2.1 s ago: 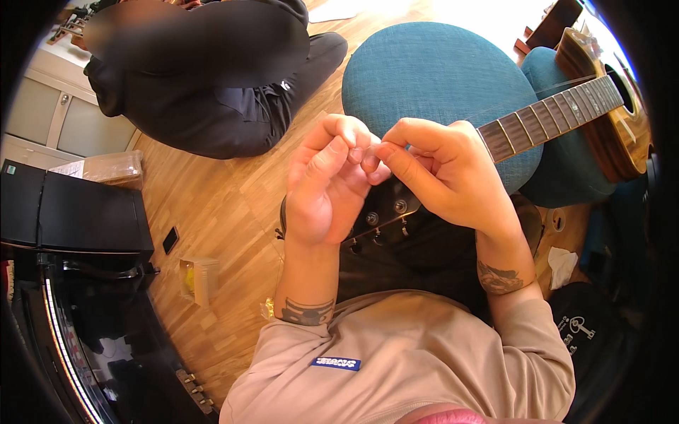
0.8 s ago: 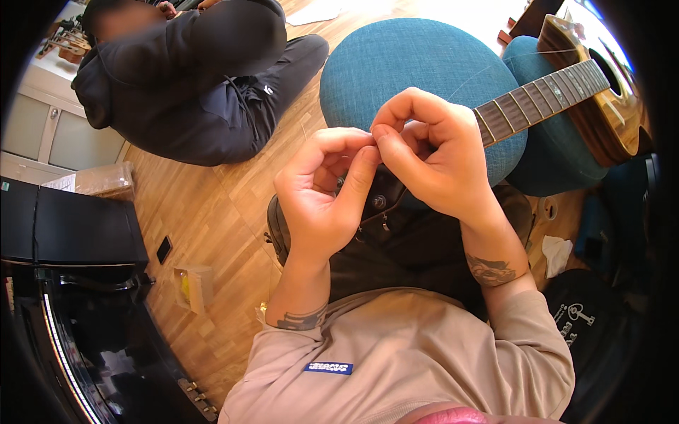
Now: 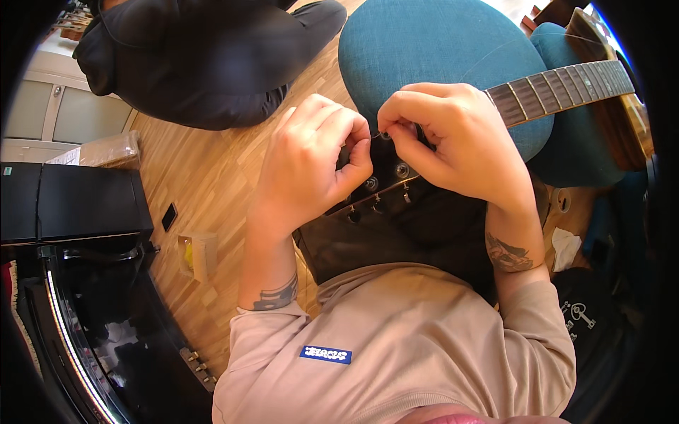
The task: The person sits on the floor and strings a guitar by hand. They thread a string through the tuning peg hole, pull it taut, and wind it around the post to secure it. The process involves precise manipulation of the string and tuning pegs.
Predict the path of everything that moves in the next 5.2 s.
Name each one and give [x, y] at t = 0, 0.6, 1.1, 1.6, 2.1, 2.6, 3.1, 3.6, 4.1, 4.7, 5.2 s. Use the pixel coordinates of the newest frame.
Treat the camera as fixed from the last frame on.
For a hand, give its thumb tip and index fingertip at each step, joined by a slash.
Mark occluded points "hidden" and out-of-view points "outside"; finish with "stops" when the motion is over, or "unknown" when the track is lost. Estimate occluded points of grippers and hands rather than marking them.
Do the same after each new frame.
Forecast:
thin metal guitar string: [378, 135] [390, 125] [389, 126] [389, 127] [376, 132] [386, 127] [395, 129] [395, 130] [400, 128] [403, 126] [401, 131]
left hand: [363, 140]/[360, 134] [379, 138]/[375, 132] [383, 138]/[377, 132] [381, 143]/[375, 140] [367, 140]/[363, 136] [381, 135]/[379, 125] [387, 136]/[385, 126] [388, 132]/[389, 125] [391, 129]/[392, 123] stops
right hand: [399, 126]/[400, 121] [407, 114]/[405, 110] [402, 115]/[402, 110] [402, 120]/[404, 115] [387, 127]/[392, 125] [398, 134]/[399, 126] [412, 125]/[418, 126] [417, 137]/[419, 132] [428, 141]/[418, 134] [414, 130]/[420, 123] [410, 139]/[415, 134]

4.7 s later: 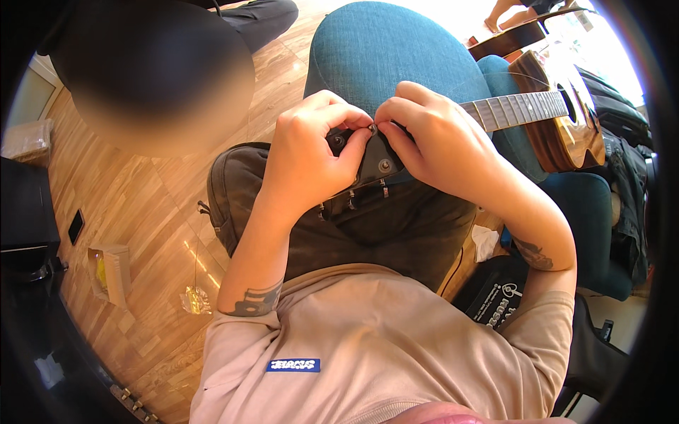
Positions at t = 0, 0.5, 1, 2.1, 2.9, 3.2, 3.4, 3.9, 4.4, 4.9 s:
thin metal guitar string: [375, 125] [371, 130] [362, 122] [392, 137] [380, 128] [371, 126] [364, 125] [392, 117] [380, 116] [378, 114]
left hand: [361, 129]/[364, 123] [361, 132]/[359, 125] [363, 132]/[354, 124] [380, 200]/[373, 140] [379, 188]/[374, 130] [378, 188]/[373, 133] [379, 187]/[373, 134] [378, 184]/[382, 131] [372, 177]/[367, 124] [363, 130]/[360, 115]
right hand: [387, 129]/[392, 124] [384, 137]/[387, 133] [361, 125]/[369, 124] [403, 138]/[405, 131] [385, 133]/[386, 125] [376, 127]/[376, 126] [369, 126]/[371, 128] [409, 116]/[409, 112] [395, 106]/[383, 102] [400, 116]/[391, 108]

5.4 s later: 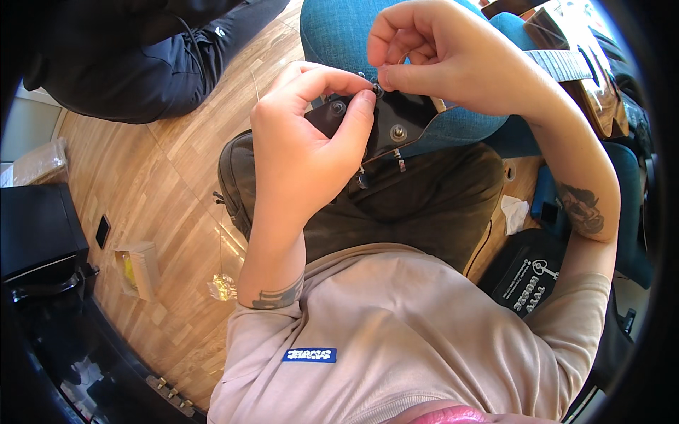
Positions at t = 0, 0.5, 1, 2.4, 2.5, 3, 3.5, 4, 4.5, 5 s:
thin metal guitar string: [377, 86] [371, 89] [372, 89] [360, 75] [359, 77] [364, 74] [368, 80] [383, 78] stops
left hand: [365, 96]/[359, 90] [362, 103]/[353, 97] [356, 102]/[348, 96] [348, 84]/[341, 78] [348, 88]/[336, 69] [388, 160]/[361, 81] [382, 160]/[362, 84] [388, 163]/[366, 85] stops
right hand: [383, 81]/[388, 80] [394, 88]/[383, 81] [402, 84]/[388, 77] [387, 64]/[379, 63] [387, 62]/[378, 61] [393, 65]/[375, 64] [393, 84]/[397, 82] [406, 88]/[413, 85] [405, 95]/[408, 91] [402, 88]/[405, 80]

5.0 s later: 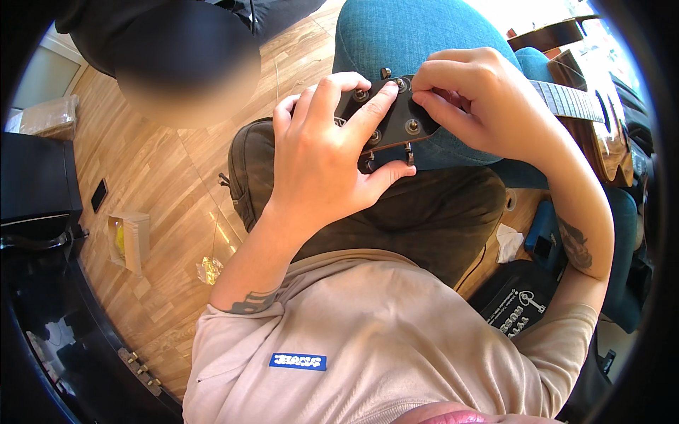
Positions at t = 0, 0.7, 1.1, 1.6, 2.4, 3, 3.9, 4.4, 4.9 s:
thin metal guitar string: [410, 89] [414, 96] [411, 94] [410, 87] [398, 85] [401, 86] [406, 80] [392, 84] [391, 85]
left hand: [400, 171]/[393, 90] [388, 104]/[384, 81] [389, 90]/[387, 82] [387, 78]/[394, 69] [382, 85]/[375, 80] [388, 77]/[383, 76] [396, 77]/[393, 82] [378, 93]/[368, 89] [378, 95]/[368, 88]
right hand: [425, 102]/[429, 95] [429, 104]/[434, 102] [427, 105]/[432, 103] [423, 93]/[431, 93] [414, 83]/[413, 83] [416, 92]/[414, 87] [421, 84]/[421, 84] [420, 82]/[415, 81] [418, 87]/[417, 87]

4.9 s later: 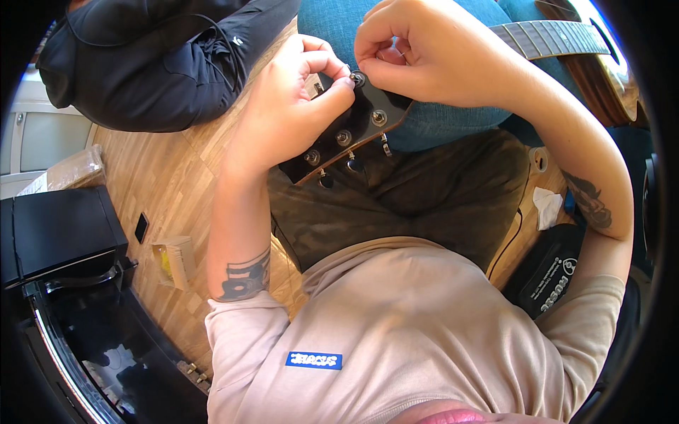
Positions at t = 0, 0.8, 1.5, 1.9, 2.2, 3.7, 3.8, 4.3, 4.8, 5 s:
thin metal guitar string: [356, 74] [356, 72] [359, 70] [361, 70] [354, 67] [331, 66] [345, 79] [353, 74] [352, 78] [349, 72]
left hand: [350, 87]/[340, 83] [346, 80]/[340, 76] [348, 80]/[346, 63] [350, 79]/[350, 74] [349, 71]/[345, 68] [335, 74]/[336, 78] [345, 84]/[340, 87] [345, 82]/[336, 82] [346, 84]/[334, 81] [343, 80]/[333, 76]
right hand: [377, 69]/[380, 69] [376, 69]/[379, 65] [375, 59]/[382, 62] [374, 59]/[384, 61] [364, 65]/[370, 62] [346, 64]/[337, 59] [358, 72]/[345, 66] [377, 61]/[359, 58] [368, 65]/[355, 54] [370, 67]/[364, 59]

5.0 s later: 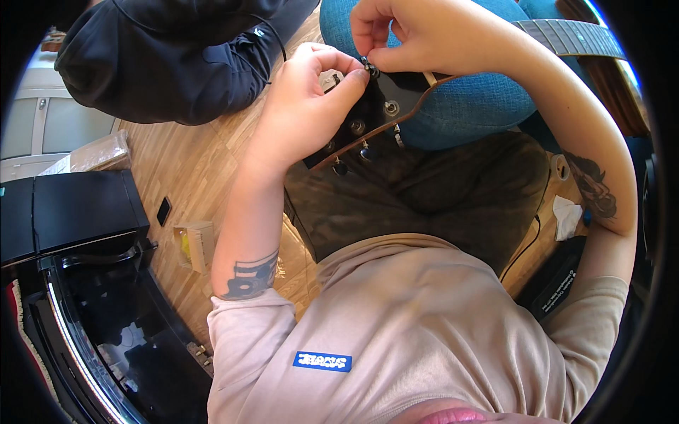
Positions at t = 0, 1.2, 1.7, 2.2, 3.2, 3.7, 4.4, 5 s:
thin metal guitar string: [369, 68] [374, 63] [381, 64] [377, 68] [375, 59] [374, 54] [381, 57] [382, 60]
left hand: [363, 75]/[355, 71] [367, 65]/[365, 58] [376, 68]/[369, 65] [376, 74]/[374, 71] [369, 73]/[366, 63] [365, 71]/[363, 53] [372, 68]/[368, 56] [372, 65]/[367, 53]
right hand: [387, 63]/[383, 55] [401, 60]/[398, 59] [403, 60]/[394, 57] [390, 65]/[384, 61] [380, 53]/[376, 56] [381, 44]/[377, 48] [399, 40]/[391, 41] [406, 65]/[398, 59]

